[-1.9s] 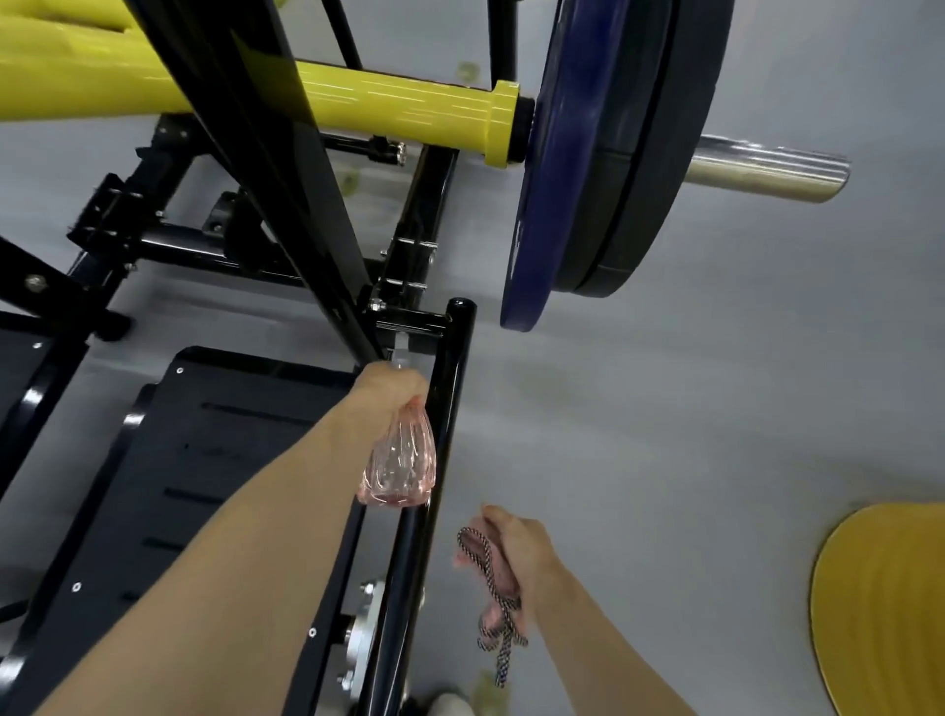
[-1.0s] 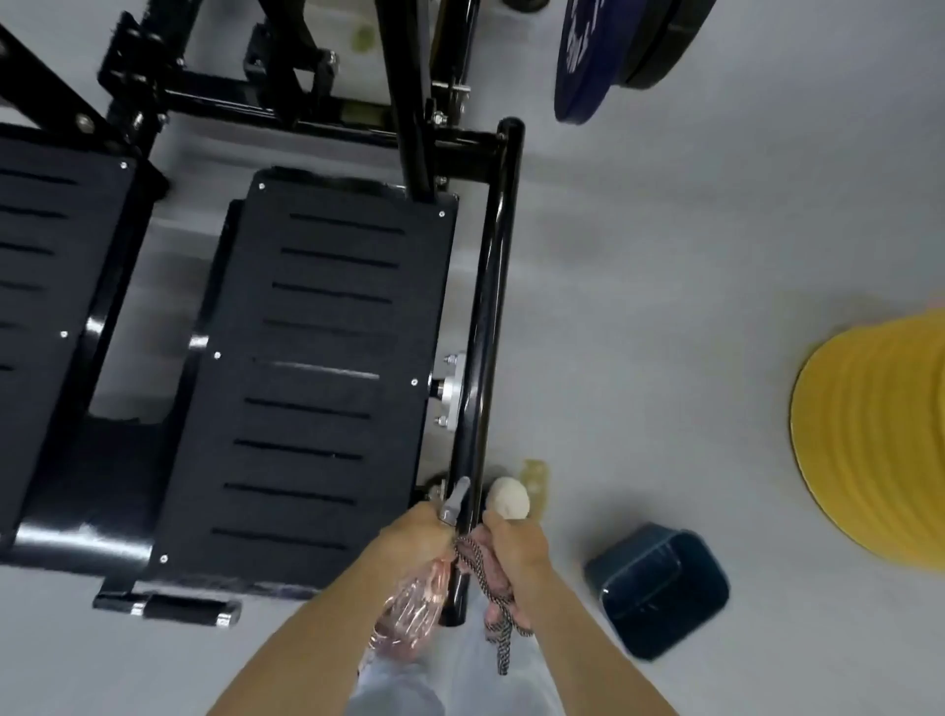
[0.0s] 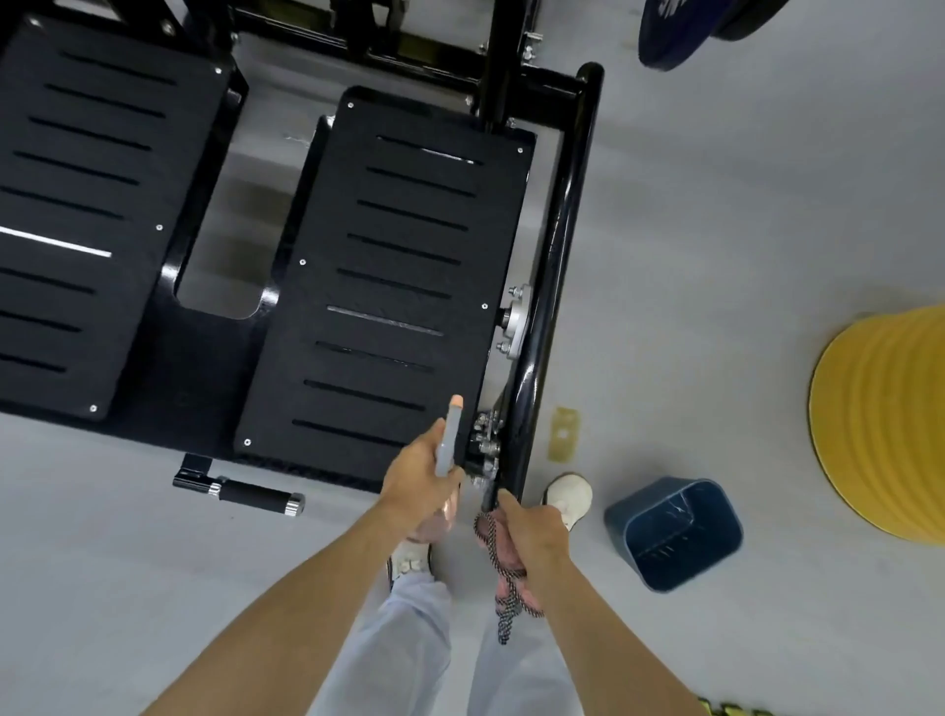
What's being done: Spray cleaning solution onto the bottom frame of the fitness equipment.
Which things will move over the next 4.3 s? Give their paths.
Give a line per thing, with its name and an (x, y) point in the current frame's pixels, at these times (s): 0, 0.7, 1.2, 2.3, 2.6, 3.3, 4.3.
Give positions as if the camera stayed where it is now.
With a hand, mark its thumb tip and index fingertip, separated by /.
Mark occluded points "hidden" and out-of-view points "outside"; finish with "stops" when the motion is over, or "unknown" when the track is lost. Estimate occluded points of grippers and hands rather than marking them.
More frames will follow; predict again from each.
clear pink spray bottle: (440, 495) (403, 398) (404, 401) hidden hidden hidden hidden
pink cloth with striped edging: (505, 561) (545, 461) (562, 386) (598, 150) (569, 48) (545, 64) (527, 80)
left hand: (459, 473)/(466, 442) (424, 389)/(374, 370) (449, 401)/(428, 446) (603, 145)/(588, 145) (569, 62)/(557, 53) (550, 92)/(547, 79) (564, 91)/(552, 81)
right hand: (508, 490)/(505, 522) (532, 450)/(537, 447) (574, 373)/(565, 358) (615, 149)/(611, 141) (589, 114)/(600, 113) (576, 125)/(577, 126) (576, 126)/(579, 131)

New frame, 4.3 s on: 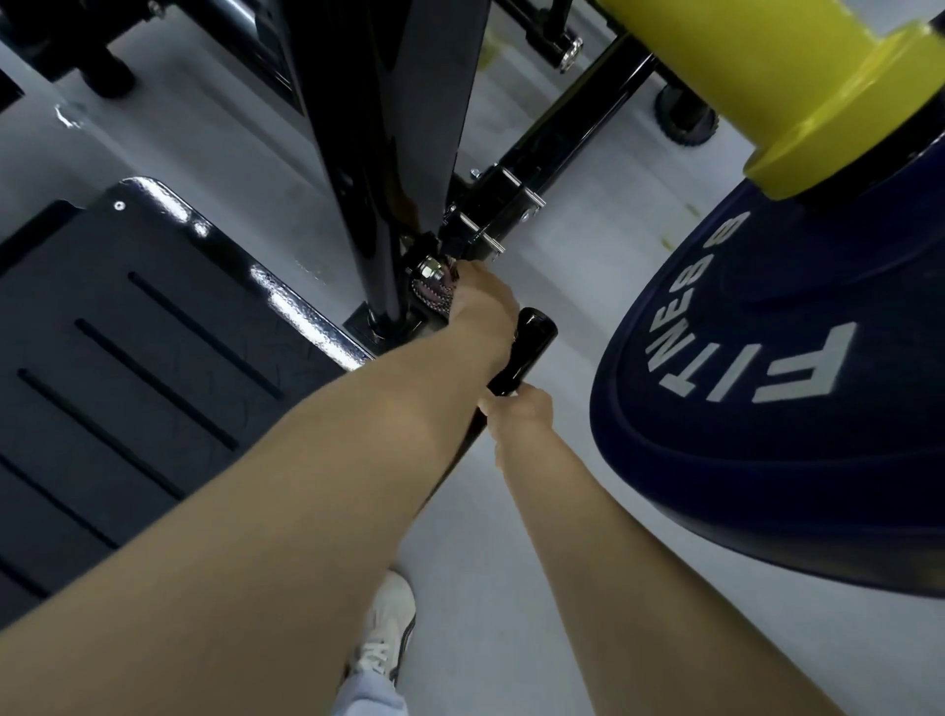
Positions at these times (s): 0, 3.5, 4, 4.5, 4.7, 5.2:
pink cloth with striped edging: (439, 286) (531, 368) (469, 467) (428, 421) (479, 359) (351, 576)
left hand: (482, 330)/(480, 302) (509, 400)/(550, 392) (398, 462)/(490, 456) (408, 442)/(419, 398) (458, 376)/(473, 345) (299, 638)/(383, 578)
right hand: (478, 388)/(489, 387) (511, 485)/(502, 484) (495, 490)/(482, 485) (458, 444)/(449, 452) (454, 442)/(442, 450) (457, 466)/(442, 464)

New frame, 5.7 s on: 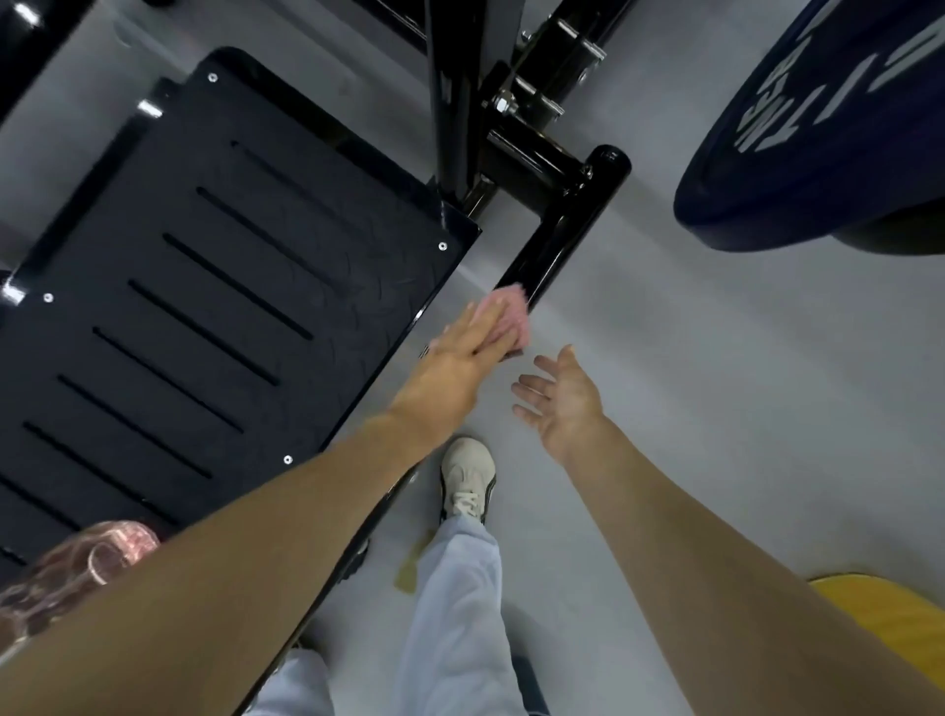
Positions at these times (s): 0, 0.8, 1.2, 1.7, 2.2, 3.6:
pink cloth with striped edging: (498, 319) (481, 294) (440, 418) (435, 414) (478, 373) (435, 459)
left hand: (456, 371)/(514, 322) (477, 312)/(487, 275) (390, 451)/(468, 431) (417, 464)/(417, 457) (459, 416)/(455, 406) (399, 472)/(468, 462)
right hand: (562, 348)/(527, 361) (533, 340)/(506, 349) (522, 357)/(488, 364) (574, 387)/(538, 386) (580, 396)/(535, 391) (496, 401)/(467, 413)

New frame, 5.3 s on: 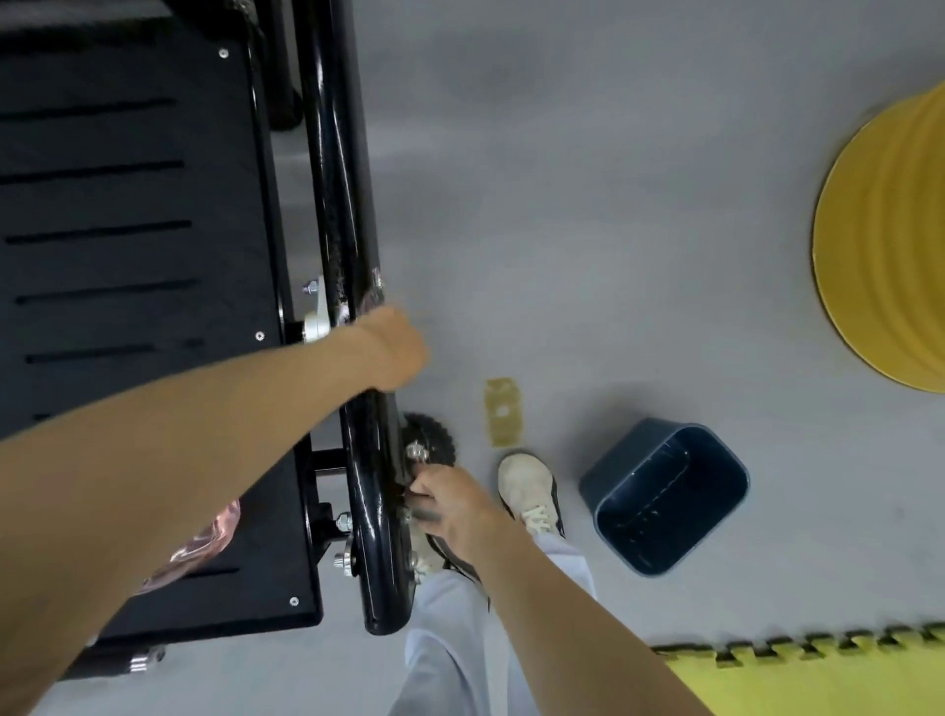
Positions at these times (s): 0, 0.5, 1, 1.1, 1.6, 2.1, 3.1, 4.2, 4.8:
pink cloth with striped edging: (369, 303) (380, 338) (391, 376) (373, 345) (336, 423) (339, 468) (373, 607) (388, 504) (404, 522)
right hand: (419, 501)/(407, 490) (466, 472)/(461, 471) (461, 448)/(456, 452) (453, 444)/(441, 448) (390, 427)/(381, 439) (389, 461)/(390, 464) (407, 518)/(407, 530) (462, 510)/(432, 522) (481, 474)/(458, 505)

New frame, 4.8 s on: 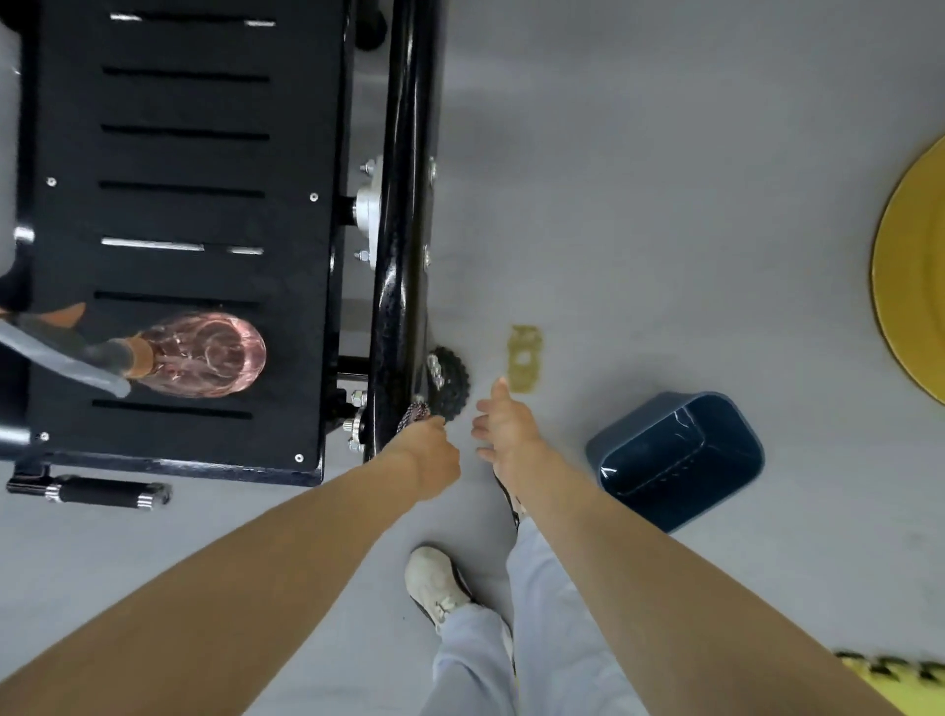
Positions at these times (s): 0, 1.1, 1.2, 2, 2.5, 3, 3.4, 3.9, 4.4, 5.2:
clear pink spray bottle: (180, 354) (180, 354) (180, 354) (170, 362) (218, 378) (45, 416) hidden hidden hidden hidden
pink cloth with striped edging: (415, 416) (422, 481) (380, 469) (177, 274) (145, 306) (14, 290) hidden hidden hidden hidden
left hand: (423, 468)/(423, 463) (374, 482)/(441, 462) (333, 478)/(396, 445) (157, 296)/(180, 249) (115, 334)/(168, 287) (25, 310)/(11, 283) unknown
right hand: (498, 380)/(469, 412) (450, 402)/(440, 413) (389, 402)/(390, 385) (133, 343)/(149, 348) (203, 355)/(198, 353) (14, 398)/(27, 402) unknown

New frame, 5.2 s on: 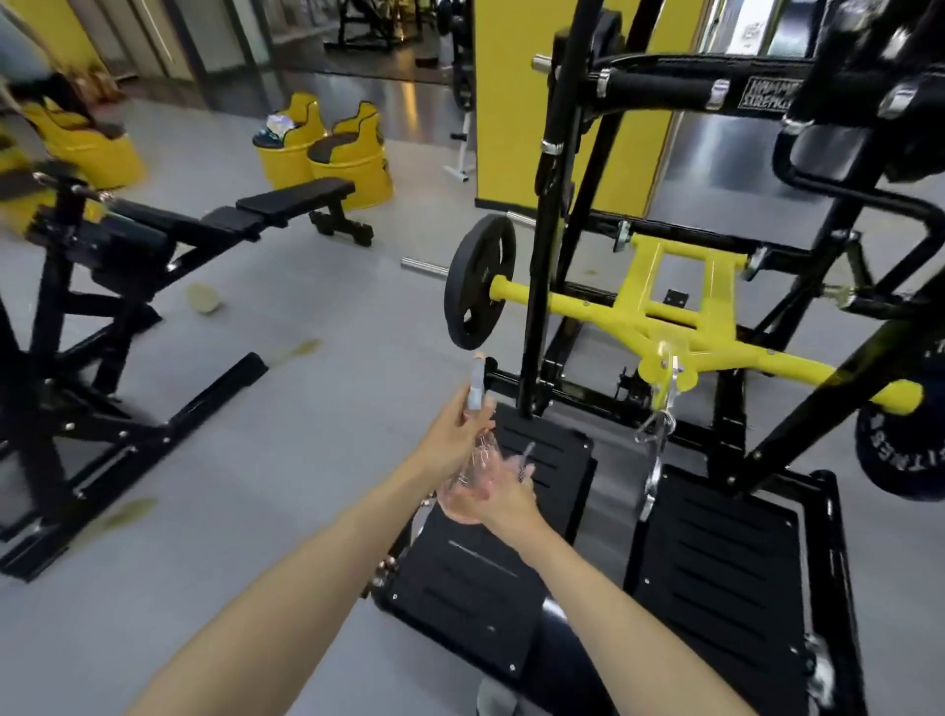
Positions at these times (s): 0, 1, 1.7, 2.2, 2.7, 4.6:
clear pink spray bottle: (468, 465) (416, 313) (421, 364) (439, 372) (452, 377) (376, 531)
pink cloth with striped edging: (509, 472) (419, 332) (437, 393) (441, 407) (441, 425) hidden
left hand: (495, 395)/(496, 389) (429, 301)/(436, 290) (441, 357)/(448, 350) unknown
right hand: (434, 484)/(479, 437) (374, 309)/(416, 315) (422, 376)/(426, 395) (443, 405)/(429, 405) (421, 424)/(427, 421) unknown

